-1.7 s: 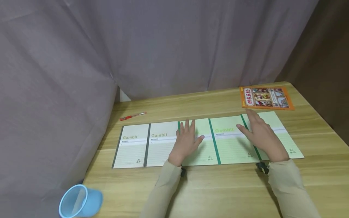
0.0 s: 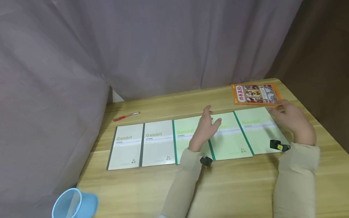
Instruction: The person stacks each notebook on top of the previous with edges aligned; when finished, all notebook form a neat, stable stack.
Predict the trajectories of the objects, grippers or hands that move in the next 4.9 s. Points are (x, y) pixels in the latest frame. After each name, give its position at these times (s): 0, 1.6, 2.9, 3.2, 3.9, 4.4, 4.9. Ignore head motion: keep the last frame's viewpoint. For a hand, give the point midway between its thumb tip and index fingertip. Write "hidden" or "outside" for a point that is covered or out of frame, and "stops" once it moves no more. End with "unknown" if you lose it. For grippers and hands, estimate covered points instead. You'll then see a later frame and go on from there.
light green notebook: (261, 130) (260, 130) (269, 130) (264, 127) (251, 121) (243, 119) (234, 119)
left hand: (221, 111) (248, 129) (250, 131) (245, 126) (236, 120) (228, 118) (219, 119)
right hand: (278, 105) (277, 120) (289, 128) unknown

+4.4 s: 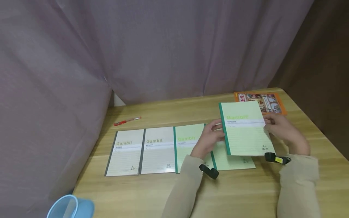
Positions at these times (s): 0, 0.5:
light green notebook: (246, 128) (236, 127)
left hand: (230, 126) (222, 126)
right hand: (267, 122) (258, 121)

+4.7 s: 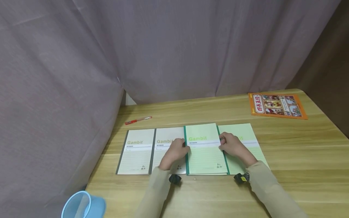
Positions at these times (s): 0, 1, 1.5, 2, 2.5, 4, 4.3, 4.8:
light green notebook: (242, 148) (242, 148) (242, 148) (242, 148) (242, 148) (252, 145) (254, 143) (255, 142)
left hand: (194, 146) (193, 143) (200, 139) (209, 140) (219, 143) (231, 149) (230, 149) (229, 147)
right hand: (225, 142) (227, 141) (233, 135) (242, 136) (252, 137) (265, 140) (265, 134) (262, 132)

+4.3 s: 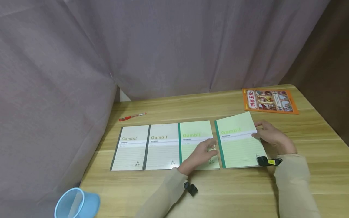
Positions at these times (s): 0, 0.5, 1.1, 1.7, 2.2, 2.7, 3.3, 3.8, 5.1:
light green notebook: (240, 140) (238, 139) (228, 136) (221, 135) (213, 135) (206, 136) (200, 139) (199, 142) (198, 144)
left hand: (223, 145) (221, 142) (213, 136) (205, 133) (197, 133) (191, 133) (187, 136) (186, 138) (188, 140)
right hand: (257, 130) (254, 127) (249, 127) (241, 129) (234, 129) (227, 129) (221, 133) (218, 135) (217, 138)

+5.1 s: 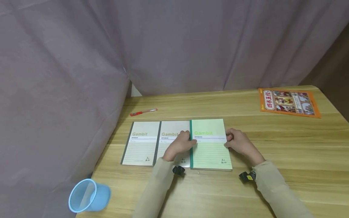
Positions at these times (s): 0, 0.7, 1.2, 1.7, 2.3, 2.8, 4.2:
left hand: (200, 139) (196, 132) (189, 127) (183, 123) (166, 121) (153, 123) (129, 135)
right hand: (230, 139) (229, 133) (217, 123) (202, 120) (185, 119) (172, 124) (159, 139)

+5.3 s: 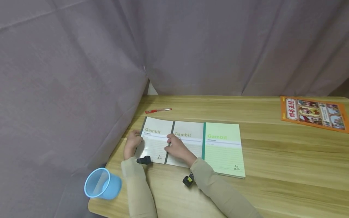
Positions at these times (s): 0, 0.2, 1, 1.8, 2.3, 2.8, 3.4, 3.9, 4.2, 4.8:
white notebook with gray spine: (154, 140) (153, 139) (156, 134) (164, 127) (169, 124) (173, 125) (187, 124) (195, 125) (201, 127) (214, 132)
left hand: (147, 137) (147, 136) (150, 131) (158, 122) (161, 120) (166, 120) (176, 120) (184, 122) (188, 123) (200, 129)
right hand: (172, 141) (173, 140) (177, 134) (187, 126) (193, 123) (198, 124) (211, 124) (220, 126) (225, 126) (238, 132)

